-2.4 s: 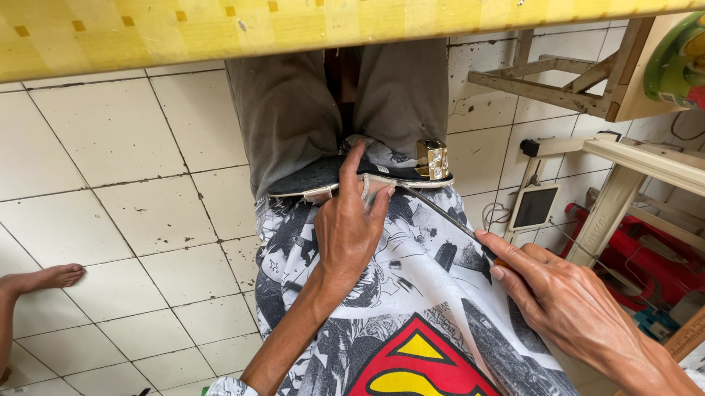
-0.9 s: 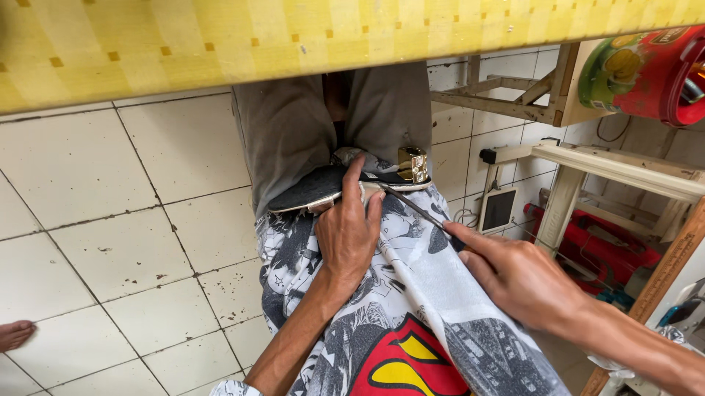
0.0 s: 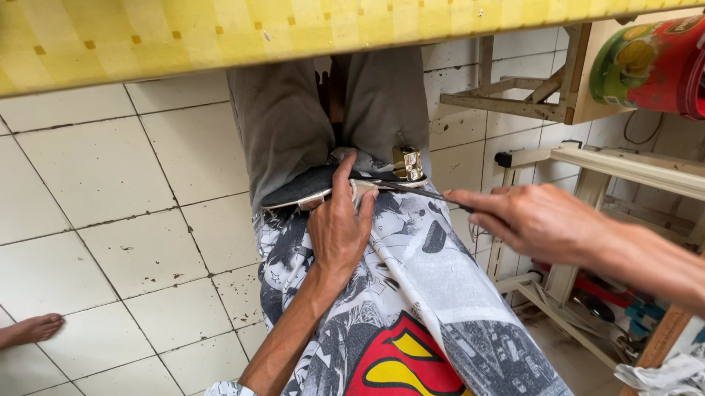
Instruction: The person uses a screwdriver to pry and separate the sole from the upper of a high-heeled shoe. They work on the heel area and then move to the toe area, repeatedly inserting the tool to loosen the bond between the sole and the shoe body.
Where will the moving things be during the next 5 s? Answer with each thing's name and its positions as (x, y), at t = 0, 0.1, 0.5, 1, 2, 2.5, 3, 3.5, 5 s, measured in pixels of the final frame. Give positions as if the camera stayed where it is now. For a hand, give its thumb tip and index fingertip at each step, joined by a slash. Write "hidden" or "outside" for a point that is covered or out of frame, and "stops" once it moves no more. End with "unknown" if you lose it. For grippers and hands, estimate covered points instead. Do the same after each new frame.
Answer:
high-heeled sandal with black sole and gold heel: (350, 185) (352, 186) (353, 185) (360, 180) (359, 179) (362, 180) (363, 179) (361, 180) (380, 185)
orange-handled screwdriver: (443, 198) (449, 187) (458, 183) (462, 184) (458, 211) (463, 209) (467, 210) (465, 213) (475, 206)
left hand: (371, 190)/(349, 155) (375, 192)/(352, 156) (377, 193)/(354, 156) (383, 186)/(361, 153) (382, 186)/(362, 157) (385, 186)/(363, 157) (388, 187)/(363, 156) (390, 203)/(363, 158) (363, 184)/(371, 189)
right hand: (470, 221)/(447, 194) (478, 208)/(449, 187) (486, 191)/(459, 174) (494, 202)/(471, 178) (486, 227)/(466, 209) (493, 221)/(465, 212) (510, 247)/(486, 207) (509, 235)/(483, 210) (517, 236)/(493, 199)

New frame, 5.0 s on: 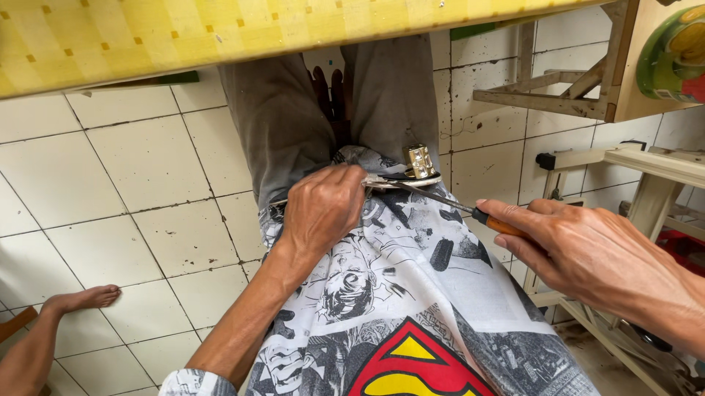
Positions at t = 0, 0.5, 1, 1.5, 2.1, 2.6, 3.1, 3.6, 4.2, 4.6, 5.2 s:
orange-handled screwdriver: (463, 207) (477, 220) (450, 205) (438, 205) (442, 208) (442, 203) (444, 201) (459, 211) (451, 202) stops
left hand: (348, 180)/(354, 185) (355, 179)/(358, 188) (351, 179)/(356, 188) (344, 172)/(348, 181) (352, 174)/(350, 181) (353, 174)/(353, 178) (353, 174)/(355, 176) (354, 176)/(356, 177) (367, 206)/(338, 163) (341, 191)/(328, 176) (341, 198)/(323, 178)
right hand: (503, 241)/(483, 200) (532, 257)/(502, 208) (488, 235)/(467, 199) (471, 223)/(450, 203) (474, 226)/(451, 207) (476, 231)/(456, 196) (476, 234)/(457, 193) (504, 242)/(475, 203) (490, 230)/(465, 195) (497, 226)/(476, 194) (500, 229)/(472, 196)

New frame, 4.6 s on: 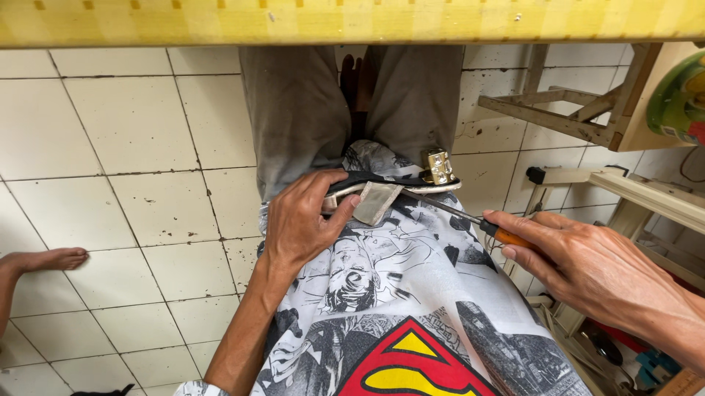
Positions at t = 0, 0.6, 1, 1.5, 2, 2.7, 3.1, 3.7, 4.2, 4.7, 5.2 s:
high-heeled sandal with black sole and gold heel: (374, 190) (373, 190) (371, 190) (372, 192) (363, 206) (356, 212) (353, 213) (350, 214) (353, 205) (362, 210) (362, 213)
orange-handled screwdriver: (470, 219) (470, 220) (511, 224) (489, 147) (481, 145) (473, 152) (466, 151) (457, 157) (497, 166) (501, 162) (507, 164)
left hand: (357, 196)/(343, 178) (355, 202)/(338, 178) (357, 215)/(336, 176) (336, 193)/(328, 181) (320, 197)/(319, 200) (307, 190)/(309, 212) (301, 189)/(298, 215) (303, 189)/(299, 215) (273, 169)/(297, 176) (273, 201)/(292, 201) (317, 259)/(311, 179)
right hand: (511, 251)/(490, 214) (513, 253)/(486, 215) (559, 265)/(529, 215) (467, 198)/(474, 169) (461, 195)/(470, 166) (455, 201)/(465, 173) (452, 200)/(459, 173) (443, 205)/(452, 178) (455, 206)/(468, 185) (459, 207)/(470, 186) (467, 213)/(473, 187)

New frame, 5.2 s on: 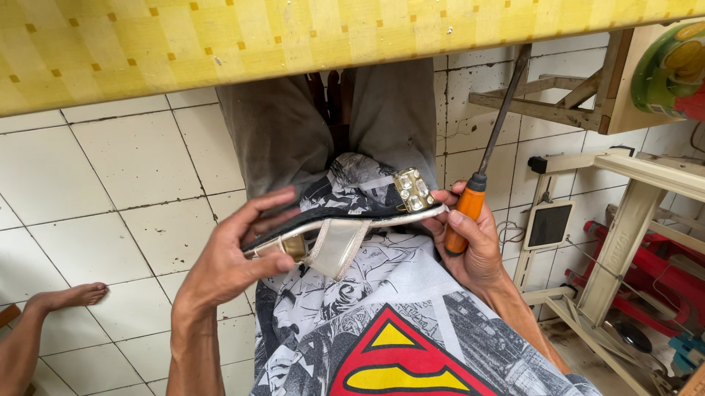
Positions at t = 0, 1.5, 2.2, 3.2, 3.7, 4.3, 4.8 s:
high-heeled sandal with black sole and gold heel: (346, 225) (345, 197) (349, 207) (346, 177) (371, 128) (366, 103) (305, 219)
orange-handled screwdriver: (485, 163) (494, 156) (484, 172) (465, 160) (524, 171) (471, 196) (582, 196)
left hand: (301, 275)/(293, 198) (292, 200)/(279, 183) (308, 227)/(304, 189) (322, 183)/(322, 193) (374, 170)/(370, 157) (352, 119)/(349, 126) (268, 220)/(272, 239)
right hand: (451, 215)/(455, 189) (445, 207)/(462, 181) (444, 218)/(452, 187) (435, 205)/(452, 171) (506, 231)/(524, 193) (478, 252)/(496, 212) (539, 243)/(550, 227)

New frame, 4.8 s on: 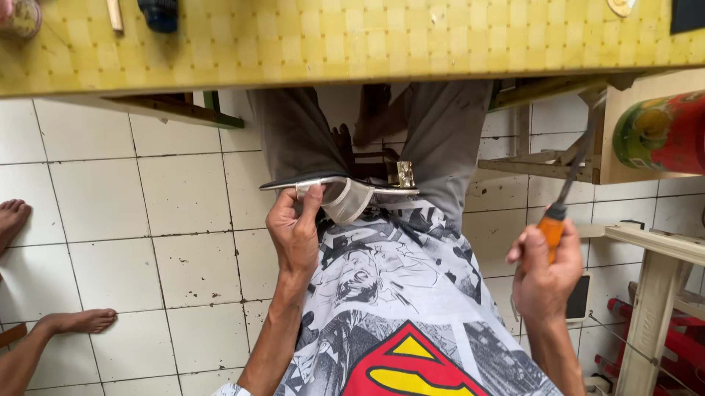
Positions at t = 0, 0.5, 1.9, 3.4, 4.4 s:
high-heeled sandal with black sole and gold heel: (344, 190) (384, 187) outside outside outside
orange-handled screwdriver: (565, 190) (594, 178) (571, 27) (590, 29) outside
left hand: (317, 186)/(316, 205) (362, 200)/(357, 192) outside outside outside
right hand: (534, 230)/(543, 221) (571, 240)/(571, 199) (659, 56)/outside outside (601, 20)/outside

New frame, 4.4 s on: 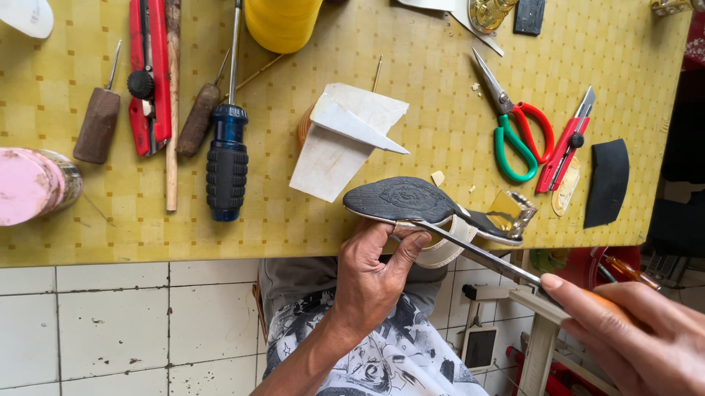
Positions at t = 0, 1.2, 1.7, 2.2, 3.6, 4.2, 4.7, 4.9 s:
high-heeled sandal with black sole and gold heel: (436, 211) (472, 240) (471, 239) (467, 240) (468, 243) (469, 243) (476, 239) (474, 239)
orange-handled screwdriver: (529, 278) (543, 311) (548, 307) (534, 314) (517, 305) (531, 300) (570, 324) (574, 329)
left hand: (422, 236)/(415, 242) (449, 265)/(438, 262) (448, 266)/(437, 261) (446, 263)/(444, 257) (448, 265)/(439, 261) (447, 262)/(438, 259) (455, 261)/(446, 258) (454, 260)/(443, 260)
right hand: (573, 318)/(551, 273) (584, 359)/(561, 314) (592, 353)/(572, 302) (573, 361)/(546, 305) (552, 346)/(539, 305) (571, 351)/(548, 296) (616, 378)/(593, 318) (628, 380)/(595, 319)

